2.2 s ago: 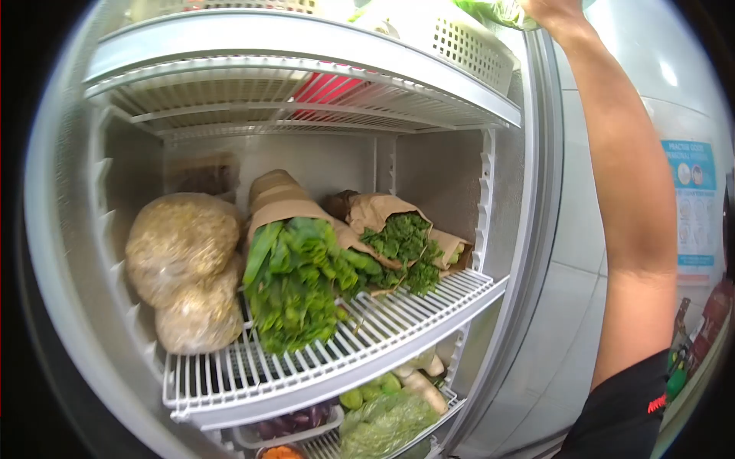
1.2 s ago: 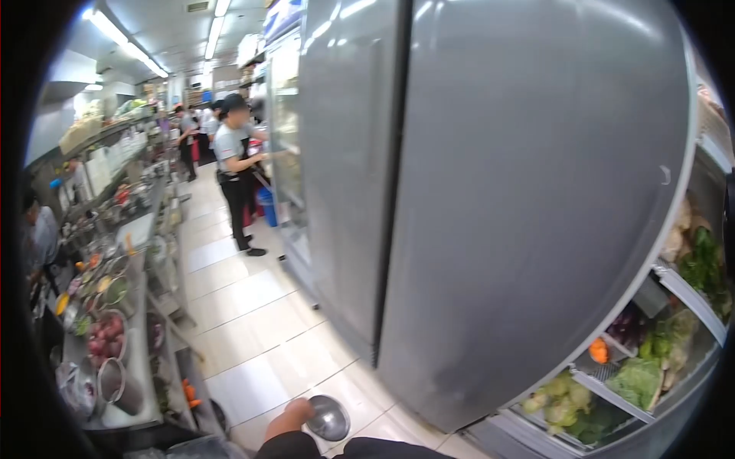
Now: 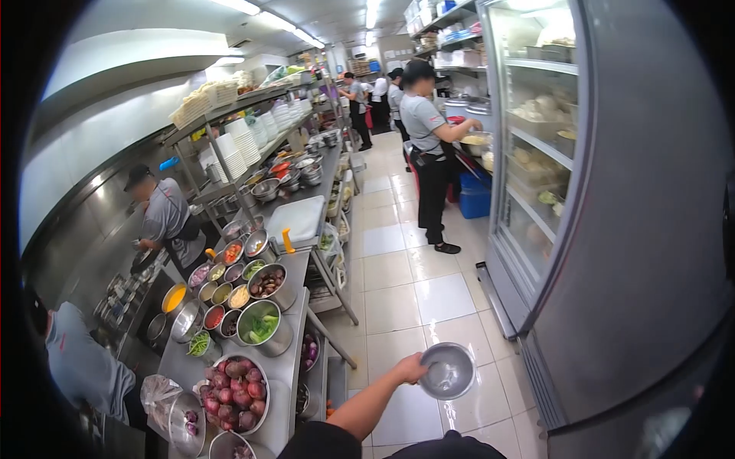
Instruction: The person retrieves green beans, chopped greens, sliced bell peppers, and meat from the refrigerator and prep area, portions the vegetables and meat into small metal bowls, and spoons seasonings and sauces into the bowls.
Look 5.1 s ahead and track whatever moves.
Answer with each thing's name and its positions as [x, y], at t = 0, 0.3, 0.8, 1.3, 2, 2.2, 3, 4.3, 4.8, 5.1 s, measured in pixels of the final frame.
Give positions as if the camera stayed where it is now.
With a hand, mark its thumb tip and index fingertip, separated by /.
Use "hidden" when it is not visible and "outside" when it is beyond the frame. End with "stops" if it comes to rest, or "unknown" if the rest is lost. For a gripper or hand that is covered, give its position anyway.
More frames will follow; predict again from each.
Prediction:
clear plastic bag: hidden [457, 291] [369, 221] [339, 195] [305, 190] [303, 191] [298, 195] [298, 199] [297, 204] [288, 193]
green beans: hidden [460, 296] [372, 228] [339, 202] [304, 195] [302, 196] [297, 200] [296, 205] [297, 210] [287, 199]
small steel bowl: [446, 371] [368, 359] [328, 241] [285, 219] [280, 214] stops
left hand: [426, 368]/[423, 363] [354, 372]/[355, 363] [323, 252]/[317, 247] [290, 220]/[282, 232] [300, 191]/[294, 190] [298, 192]/[292, 191] [294, 195]/[289, 196] [287, 205]/[283, 206] [286, 205]/[283, 209] [280, 199]/[279, 203]
right hand: [644, 428]/[675, 379] [466, 291]/[466, 277] [375, 219]/[378, 216] [345, 194]/[344, 194] [307, 185]/[303, 184] [304, 186]/[301, 185] [297, 190]/[297, 193] [307, 194]/[305, 195] [307, 193]/[305, 194] [287, 184]/[287, 190]

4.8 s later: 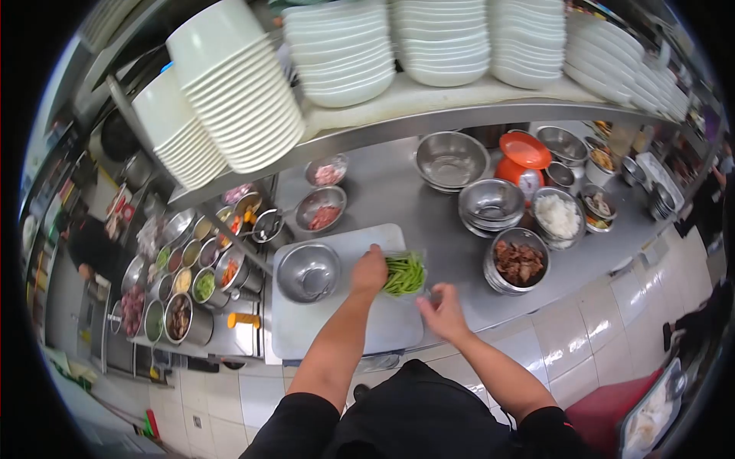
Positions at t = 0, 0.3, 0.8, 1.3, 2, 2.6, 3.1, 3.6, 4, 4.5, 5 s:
clear plastic bag: [404, 273] [388, 254] [301, 271] [280, 253] [276, 252] [274, 231] [271, 246] [207, 262] [142, 284] [148, 343] [151, 401]
green beans: [403, 274] [389, 253] [305, 275] [293, 257] [308, 285] [308, 285] [308, 285] [301, 283] [300, 268] [309, 274] [378, 196]
small steel bowl: [308, 272] [308, 272] [308, 272] [308, 272] [308, 272] [308, 272] [308, 272] [308, 272] [308, 272] [309, 274] [380, 197]
left hand: [377, 257]/[374, 252] [358, 245]/[357, 246] [290, 276]/[288, 270] [268, 259]/[270, 251] [262, 255]/[259, 243] [258, 245]/[265, 247] [255, 255]/[255, 260] [198, 252]/[198, 249] [136, 302]/[136, 299] [135, 366]/[136, 360] [150, 414]/[149, 411]
right hand: [419, 298]/[433, 285] [392, 245]/[411, 238] [305, 265]/[318, 247] [305, 249]/[303, 243] [295, 232]/[298, 229] [278, 249]/[293, 224] [291, 241]/[293, 237] [294, 257]/[294, 250] [287, 290]/[291, 268] [331, 258]/[341, 258] [403, 197]/[403, 200]

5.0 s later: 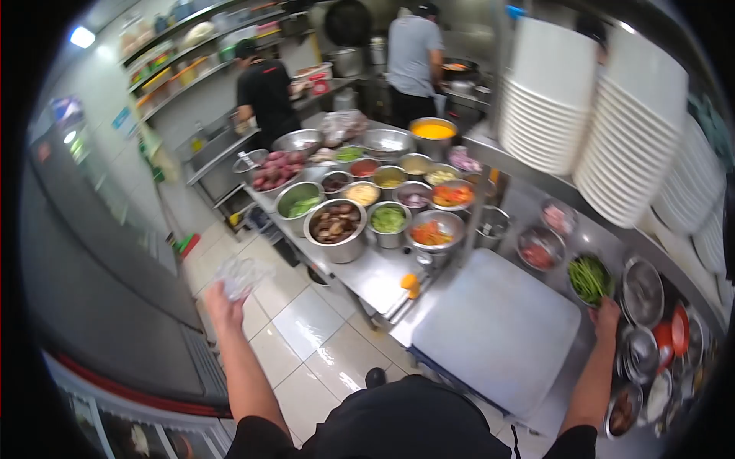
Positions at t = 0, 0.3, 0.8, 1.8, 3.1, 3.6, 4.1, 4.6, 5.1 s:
clear plastic bag: [239, 278] [211, 228] [238, 151] hidden [253, 157] stops
steel bowl of browned meat: [624, 411] [624, 411] [624, 411] [624, 411] [462, 312] [291, 218] [306, 181] [347, 185] [377, 175]
pinch of ginger strips: hidden hidden hidden hidden hidden hidden [357, 177] [345, 181] [377, 172]
left hand: [219, 280]/[220, 276] [201, 229]/[200, 228] [231, 148]/[229, 148] [257, 150]/[265, 147] [401, 324]/[415, 302] [272, 233]/[268, 217] [289, 196]/[288, 181] [327, 195]/[326, 182] [354, 184]/[356, 172]
right hand: [601, 296]/[598, 297] [596, 292]/[591, 302] [579, 340]/[579, 357] [581, 422]/[580, 435] [480, 293]/[482, 288] [357, 195]/[364, 194] [355, 177]/[360, 178] [437, 181]/[438, 178] [436, 162]/[439, 160]

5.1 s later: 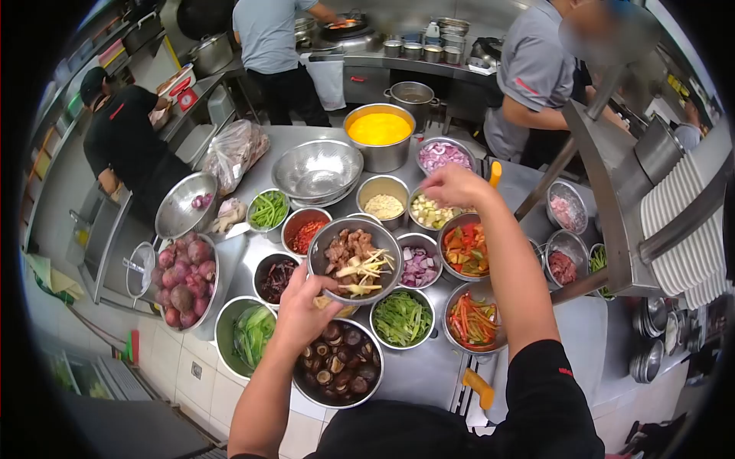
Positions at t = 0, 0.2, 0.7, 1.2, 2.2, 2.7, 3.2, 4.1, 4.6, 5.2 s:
steel bowl of browned meat: [355, 260] [358, 282] [332, 292] [365, 301] [573, 351] hidden hidden hidden [563, 347] [563, 347]
small steel bowl: [651, 362] [651, 362] [651, 362] [651, 362] [652, 362] [670, 357] [670, 336] [700, 327] [704, 293] hidden
large steel strainer bowl: [645, 260] [645, 260] [645, 260] [645, 260] [645, 260] [643, 268] [651, 273] [646, 268] stops
fried tofu cubes: hidden hidden hidden hidden [660, 288] [643, 273] [667, 294] [697, 326] [702, 295] hidden
pinch of ginger strips: [366, 271] [364, 293] [337, 303] [370, 315] [578, 359] hidden hidden hidden hidden hidden
left hand: [338, 308]/[332, 288] [336, 328]/[331, 310] [308, 333]/[304, 317] [340, 347]/[336, 331] [577, 391]/[576, 362] [642, 264]/[630, 260] [640, 238]/[634, 244] [622, 250]/[617, 250] [594, 365]/[586, 366] outside
right hand: [436, 201]/[434, 193] [467, 208]/[466, 203] [467, 217]/[468, 207] [409, 260]/[406, 247] [646, 388]/[649, 381] [663, 379]/[669, 375] [666, 355]/[672, 352] [690, 345]/[695, 343] [699, 305]/[700, 304] [687, 267]/[688, 264]

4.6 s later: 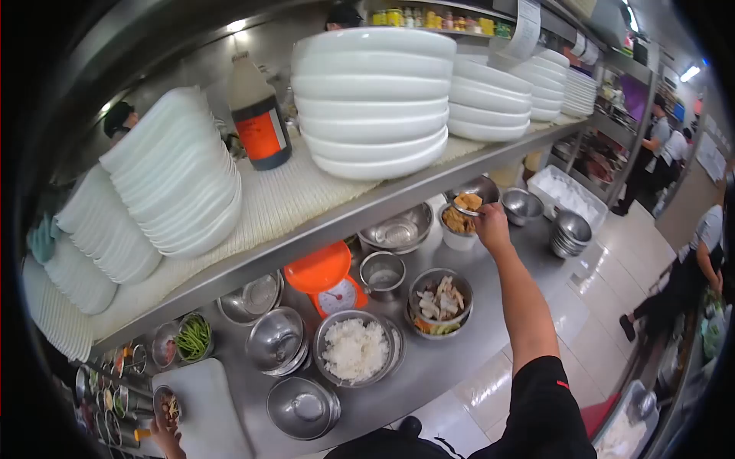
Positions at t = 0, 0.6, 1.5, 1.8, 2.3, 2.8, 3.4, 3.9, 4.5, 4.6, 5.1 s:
steel bowl of browned meat: [168, 407] [168, 407] [168, 407] [168, 407] [168, 407] [168, 407] [168, 407] [168, 407] [168, 407] [167, 407] [177, 425]
small steel bowl: [471, 193] hidden hidden hidden hidden [423, 199] stops
fried tofu cubes: [467, 202] hidden hidden hidden hidden hidden [422, 200] stops
white paper tub: hidden hidden hidden hidden hidden [194, 430] [478, 264] [468, 261] stops
pinch of ginger strips: hidden hidden [169, 413] [169, 413] [169, 413] [169, 413] [169, 413] [169, 413] [169, 413] [167, 412] [176, 434]
left hand: [155, 416]/[159, 417] outside unknown
right hand: [476, 219]/[479, 213] [431, 190]/[435, 183] [354, 313]/[367, 290] [129, 411]/[122, 375] unknown

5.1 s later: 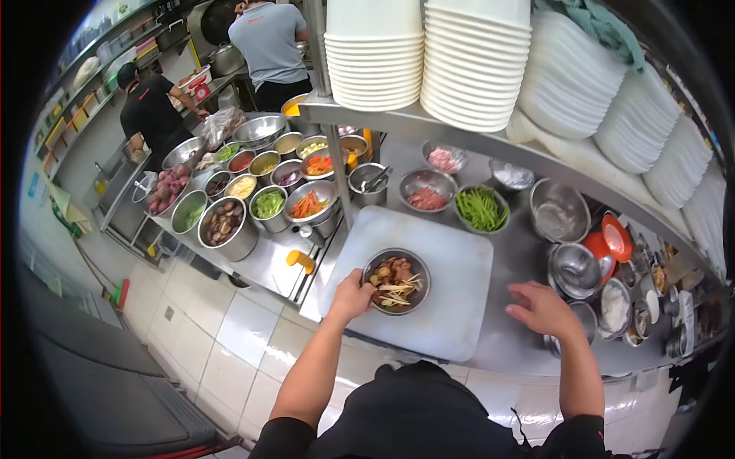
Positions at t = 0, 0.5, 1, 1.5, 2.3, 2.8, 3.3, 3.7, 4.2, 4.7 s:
steel bowl of browned meat: [395, 281] [455, 310] [658, 382] hidden hidden hidden hidden hidden hidden hidden
pinch of ginger strips: [397, 294] [460, 328] [656, 389] [685, 389] hidden hidden hidden hidden hidden hidden
left hand: [367, 286]/[366, 283] [426, 307]/[426, 307] [658, 347]/[653, 347] unknown
right hand: [511, 311]/[513, 289] [486, 344]/[487, 319] [648, 410]/[660, 402] unknown

